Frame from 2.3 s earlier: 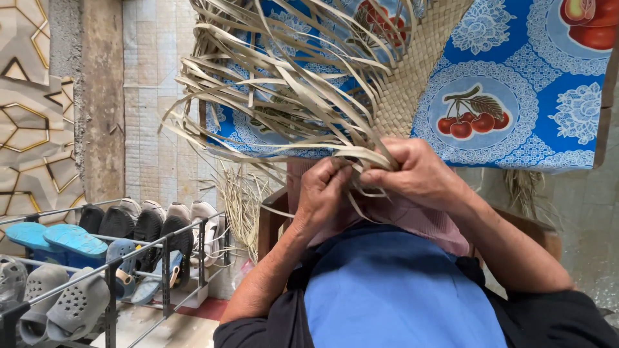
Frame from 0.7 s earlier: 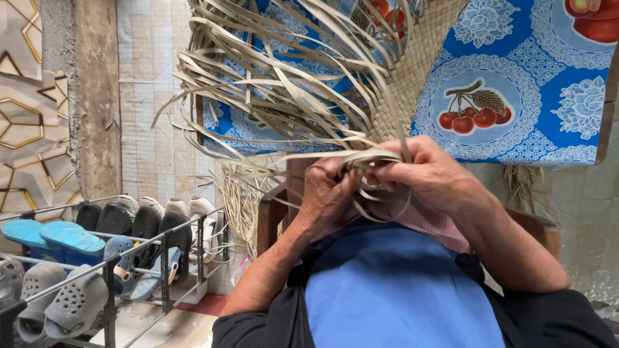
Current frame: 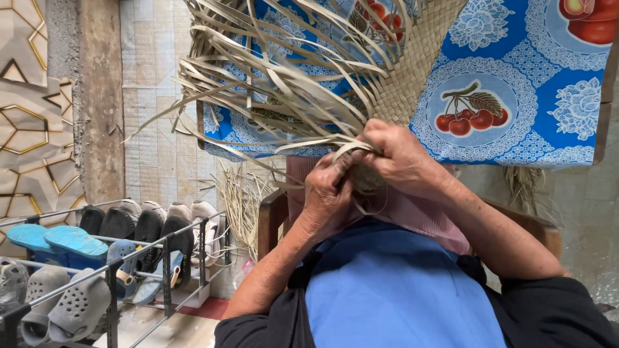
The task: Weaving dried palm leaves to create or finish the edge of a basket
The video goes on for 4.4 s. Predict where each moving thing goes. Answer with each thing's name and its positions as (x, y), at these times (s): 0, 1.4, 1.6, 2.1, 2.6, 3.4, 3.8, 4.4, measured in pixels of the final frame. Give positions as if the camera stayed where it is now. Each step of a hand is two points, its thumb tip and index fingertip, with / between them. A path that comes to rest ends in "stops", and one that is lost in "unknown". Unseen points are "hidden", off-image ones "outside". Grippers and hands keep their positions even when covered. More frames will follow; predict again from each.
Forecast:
partly woven palm leaf basket: (397, 93) (402, 89) (401, 89) (401, 93) (394, 91) (397, 89) (397, 84) (407, 85)
left hand: (358, 166)/(351, 173) (362, 161)/(358, 165) (365, 163)/(358, 168) (280, 64)/(283, 70) (362, 168)/(349, 157) (363, 158)/(354, 150) (347, 160)/(343, 151) (365, 144)/(355, 151)
right hand: (360, 157)/(367, 161) (457, 208)/(465, 208) (372, 216)/(385, 190) (383, 204)/(386, 202) (368, 206)/(377, 208) (359, 168)/(350, 151) (357, 164)/(351, 151) (326, 263)/(318, 267)

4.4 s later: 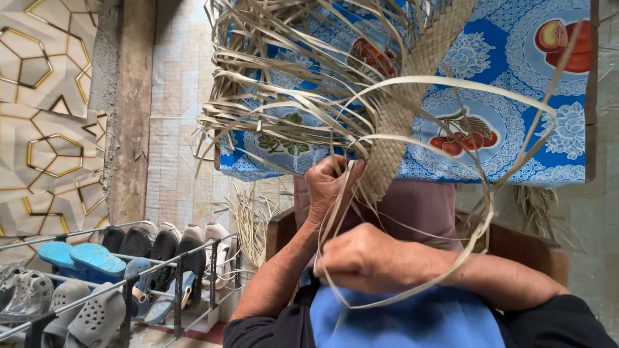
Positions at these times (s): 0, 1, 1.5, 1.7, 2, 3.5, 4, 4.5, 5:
partly woven palm leaf basket: (396, 110) (386, 119) (379, 120) (376, 120) (382, 117) (387, 117) stops
left hand: (363, 163)/(355, 170) (326, 253)/(326, 257) (121, 217)/(53, 254) (301, 196)/(273, 182) (331, 180)/(323, 180) (348, 198)/(349, 199) (346, 199)/(352, 202) (345, 195)/(348, 196) (347, 196)/(343, 190)
right hand: (324, 269)/(316, 271) (364, 234)/(376, 241) (373, 193)/(370, 176) (398, 159)/(395, 146) (395, 161)/(397, 143) (362, 180)/(359, 173) (340, 184)/(352, 189) (343, 187)/(351, 185) (344, 178)/(361, 171)

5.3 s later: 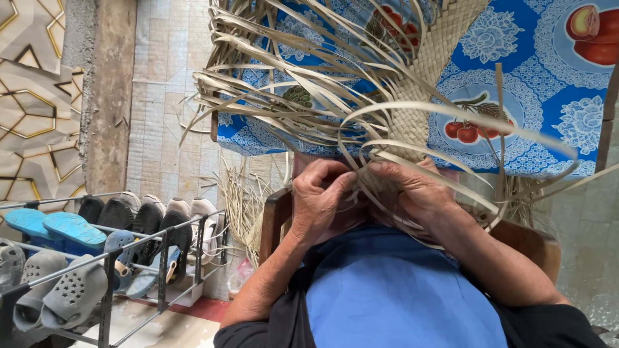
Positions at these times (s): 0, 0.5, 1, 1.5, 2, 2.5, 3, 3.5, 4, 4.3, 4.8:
left hand: (355, 173)/(348, 168) (359, 174)/(358, 173) (356, 173)/(360, 171) (355, 167)/(357, 165) (360, 169)/(362, 166) (360, 169)/(360, 165) (357, 166)/(356, 167) (357, 163)/(358, 165) (365, 165)/(366, 164) (359, 159)/(362, 158) (365, 164)/(364, 169)
right hand: (359, 163)/(374, 155) (360, 161)/(371, 162) (355, 166)/(350, 157) (360, 197)/(360, 192) (369, 195)/(370, 193) (379, 177)/(366, 175) (367, 162)/(361, 161) (374, 192)/(373, 190) (377, 182)/(383, 181) (379, 182)/(369, 178) (391, 168)/(384, 161)

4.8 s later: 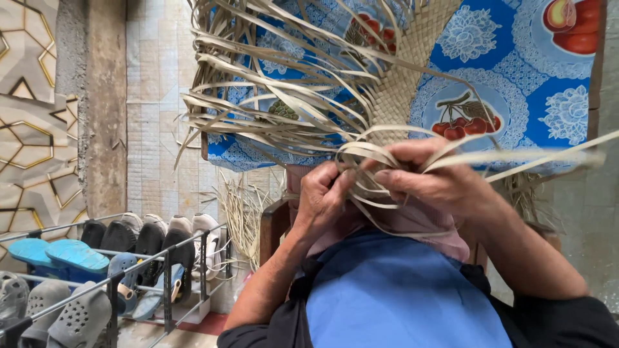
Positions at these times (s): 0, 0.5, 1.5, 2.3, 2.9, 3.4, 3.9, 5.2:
left hand: (353, 172)/(353, 176) (349, 175)/(350, 172) (344, 172)/(342, 182) (348, 169)/(349, 176) (356, 172)/(355, 175) (358, 173)/(351, 176) (348, 167)/(348, 177) (362, 162)/(365, 165)
right hand: (376, 177)/(369, 170) (363, 187)/(360, 180) (360, 167)/(356, 161) (366, 197)/(365, 193) (375, 190)/(381, 191) (368, 177)/(368, 189) (377, 169)/(373, 161) (499, 275)/(513, 208)

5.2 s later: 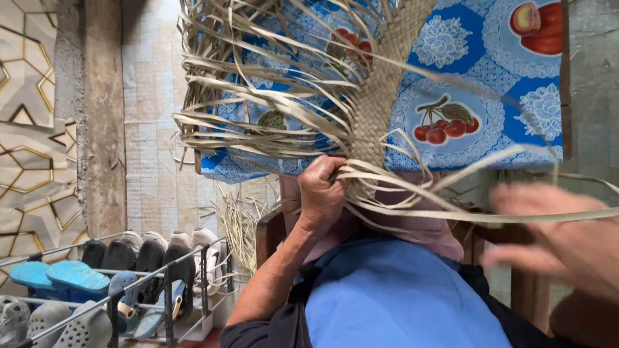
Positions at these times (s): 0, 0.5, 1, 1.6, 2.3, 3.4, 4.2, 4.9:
partly woven palm leaf basket: (373, 102) (368, 103) (372, 106) (372, 107) (370, 108) (360, 106) stops
left hand: (348, 167)/(350, 170) (341, 168)/(343, 167) (337, 166)/(341, 166) (302, 164)/(293, 163) (254, 70)/(227, 72) (342, 168)/(332, 165) (307, 170)/(307, 170) (291, 156)/(297, 177)
right hand: (483, 268)/(493, 203) (423, 211)/(438, 210) (378, 218)/(383, 214) (374, 215)/(383, 218) (371, 214)/(376, 216) (355, 186)/(366, 187) (309, 164)/(307, 161) (394, 165)/(406, 170)

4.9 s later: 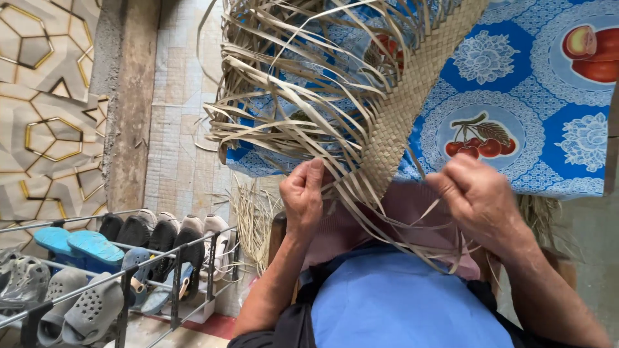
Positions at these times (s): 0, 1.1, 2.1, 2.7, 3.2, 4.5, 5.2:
partly woven palm leaf basket: (395, 116) (399, 112) (402, 117) (400, 123) (402, 117) (401, 109) (415, 113)
left hand: (320, 161)/(322, 182) (357, 166)/(355, 170) (354, 223)/(354, 218) (378, 259)/(381, 247) (270, 202)/(267, 197) (349, 185)/(346, 194) (359, 191)/(358, 195)
right hand: (424, 182)/(435, 189) (365, 180)/(366, 172) (389, 169)/(375, 170) (381, 162)/(361, 184) (455, 178)/(425, 154) (394, 151)/(393, 160) (397, 169)/(402, 164)

